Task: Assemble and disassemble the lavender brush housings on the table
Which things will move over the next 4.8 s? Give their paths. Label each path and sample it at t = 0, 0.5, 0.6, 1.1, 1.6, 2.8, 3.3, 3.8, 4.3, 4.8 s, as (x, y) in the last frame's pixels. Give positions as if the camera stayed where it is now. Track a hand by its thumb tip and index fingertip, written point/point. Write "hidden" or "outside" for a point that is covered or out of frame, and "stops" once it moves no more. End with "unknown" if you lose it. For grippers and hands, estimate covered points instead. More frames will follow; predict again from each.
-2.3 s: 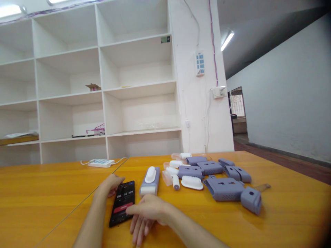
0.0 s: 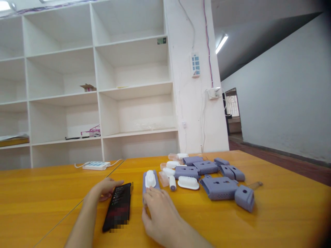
lavender housing with white brush attached: (151, 185) (162, 204) (162, 203) (184, 211) (180, 210) (181, 210) (181, 210) (182, 211) (182, 211) (185, 213)
translucent plastic cap: hidden hidden hidden hidden hidden hidden hidden (207, 212) (207, 212) (212, 219)
left hand: (122, 182)/(120, 182) (120, 181)/(115, 189) (121, 182)/(118, 188) (111, 194)/(109, 192) (110, 210)/(108, 194) (111, 206)/(107, 196) (111, 207)/(108, 196) (110, 207)/(108, 196) (110, 208)/(108, 197) (114, 207)/(109, 195)
right hand: (146, 209)/(142, 206) (172, 208)/(167, 190) (165, 208)/(161, 184) (193, 203)/(184, 192) (187, 206)/(183, 191) (187, 214)/(182, 190) (192, 231)/(187, 185) (196, 237)/(190, 188) (198, 237)/(192, 190) (200, 236)/(194, 200)

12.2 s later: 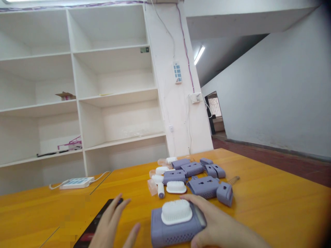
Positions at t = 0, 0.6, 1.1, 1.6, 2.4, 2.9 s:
lavender housing with white brush attached: (175, 223) (196, 226) (190, 227) (185, 233) (182, 235) (185, 235)
translucent plastic cap: (200, 216) (223, 219) (211, 214) (202, 223) (202, 228) (205, 229)
left hand: (132, 227)/(130, 202) outside/(178, 207) outside/(174, 207) (183, 225)/(186, 208) (174, 233)/(180, 220) outside/(183, 220)
right hand: outside/(183, 198) outside/(202, 203) (208, 220)/(197, 197) (193, 220)/(189, 215) (194, 222)/(188, 216) (196, 218)/(189, 210)

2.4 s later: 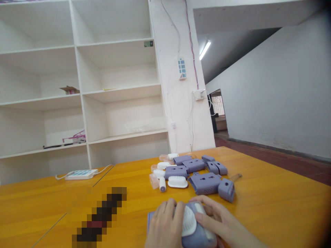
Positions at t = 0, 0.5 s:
left hand: (175, 223)/(182, 211) (201, 241)/(184, 212)

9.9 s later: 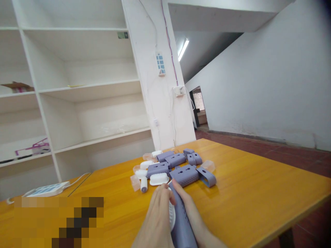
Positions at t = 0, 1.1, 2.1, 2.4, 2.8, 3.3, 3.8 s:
lavender housing with white brush attached: (178, 219) (169, 219) (167, 225) (161, 233) (150, 228) (144, 224) (144, 226)
left hand: (172, 214)/(176, 210) (165, 195)/(169, 184) (161, 202)/(160, 186) (160, 224)/(157, 195) outside/(146, 214) outside/(129, 209) outside/(135, 211)

